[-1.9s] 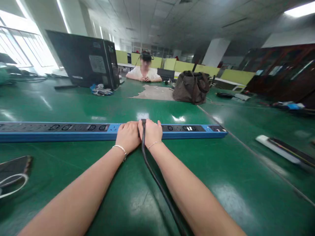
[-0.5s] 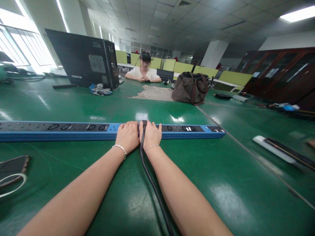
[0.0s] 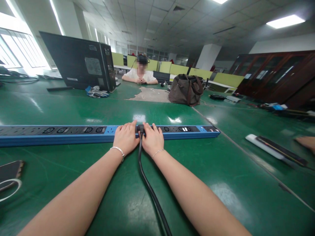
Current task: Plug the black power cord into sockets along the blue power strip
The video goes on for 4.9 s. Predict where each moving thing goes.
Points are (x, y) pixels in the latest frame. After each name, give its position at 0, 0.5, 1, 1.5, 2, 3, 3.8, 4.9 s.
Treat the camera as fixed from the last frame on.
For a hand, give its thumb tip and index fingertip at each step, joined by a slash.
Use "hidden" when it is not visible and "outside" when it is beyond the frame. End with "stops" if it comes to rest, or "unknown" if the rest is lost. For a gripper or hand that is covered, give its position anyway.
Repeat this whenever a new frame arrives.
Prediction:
black power cord with plug: (143, 175) (142, 173) (141, 175) (140, 173) (141, 173) (98, 178) (95, 180) (97, 183)
left hand: (139, 133)/(137, 121) (141, 131)/(145, 123) (143, 132)/(145, 124) (141, 130)/(144, 125) (139, 131)/(144, 124) (110, 126)/(110, 120) (109, 128)/(110, 122) (112, 130)/(112, 124)
right hand: (142, 132)/(143, 123) (147, 138)/(143, 127) stops

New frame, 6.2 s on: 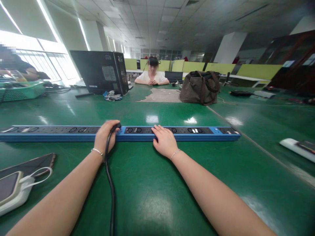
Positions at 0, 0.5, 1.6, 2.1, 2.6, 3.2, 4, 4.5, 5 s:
black power cord with plug: (109, 176) (73, 176) (73, 184) (80, 190) (71, 192) (72, 190) (63, 206) (73, 191) (63, 202)
left hand: (117, 127)/(118, 121) (86, 127)/(84, 121) (89, 132)/(89, 120) (86, 123)/(83, 126) (94, 126)/(85, 133) (92, 126)/(86, 134) (92, 127)/(87, 136) (92, 127)/(87, 137) (92, 130)/(86, 138)

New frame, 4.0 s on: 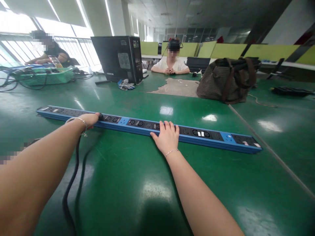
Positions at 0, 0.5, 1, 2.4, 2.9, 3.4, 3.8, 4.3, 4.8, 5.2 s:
black power cord with plug: (75, 173) (82, 164) (74, 170) (69, 170) (79, 174) (90, 178) (94, 175) (92, 174) (90, 172) (95, 173)
right hand: (152, 132)/(161, 122) (154, 133)/(162, 122) (154, 133)/(164, 123) (154, 137)/(163, 127) stops

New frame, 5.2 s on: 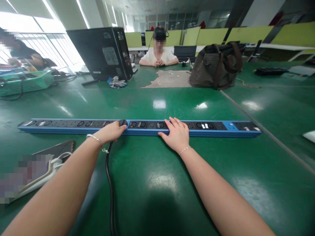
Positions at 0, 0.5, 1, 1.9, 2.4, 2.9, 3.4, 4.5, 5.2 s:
black power cord with plug: (109, 176) (112, 176) (112, 173) (117, 178) (121, 181) (120, 181) (120, 175) (155, 178) (155, 179)
left hand: (127, 124)/(123, 133) (121, 133)/(121, 122) (120, 135)/(122, 123) (120, 136)/(121, 123) (120, 133)/(122, 123) (122, 133)/(122, 122) (125, 133)/(123, 122) stops
right hand: (159, 133)/(165, 121) (147, 135)/(147, 123) (120, 131)/(118, 123) (119, 129)/(119, 124) (123, 128)/(119, 119) (123, 126)/(122, 119) (125, 121)/(125, 114) (150, 125)/(148, 117) (150, 127)/(149, 119)

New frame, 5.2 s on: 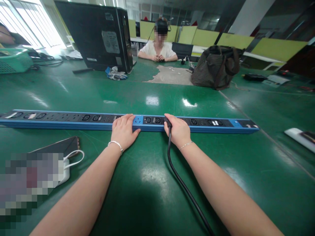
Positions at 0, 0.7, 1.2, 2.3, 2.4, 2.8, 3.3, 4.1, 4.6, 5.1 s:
black power cord with plug: (176, 174) (174, 172) (174, 171) (215, 176) (214, 176) (218, 178) (214, 176) stops
right hand: (166, 123)/(163, 115) (166, 123)/(164, 115) (166, 123)/(164, 116) (208, 119)/(207, 114) (208, 119)/(206, 114) (207, 120)/(205, 114) (204, 123)/(201, 116) stops

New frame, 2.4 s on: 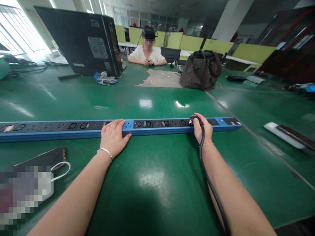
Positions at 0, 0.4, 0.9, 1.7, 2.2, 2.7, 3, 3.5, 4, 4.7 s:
black power cord with plug: (205, 174) (208, 175) (205, 173) (206, 171) (204, 172) (205, 172) (206, 171) (233, 173) (230, 172) (229, 172)
right hand: (196, 119)/(194, 114) (195, 120)/(193, 114) (192, 123)/(190, 117) (193, 121)/(192, 115) (192, 122)/(192, 117) (192, 122)/(192, 116) (192, 121)/(191, 117) (231, 118)/(224, 116) (220, 118)/(217, 116) (216, 118)/(213, 116)

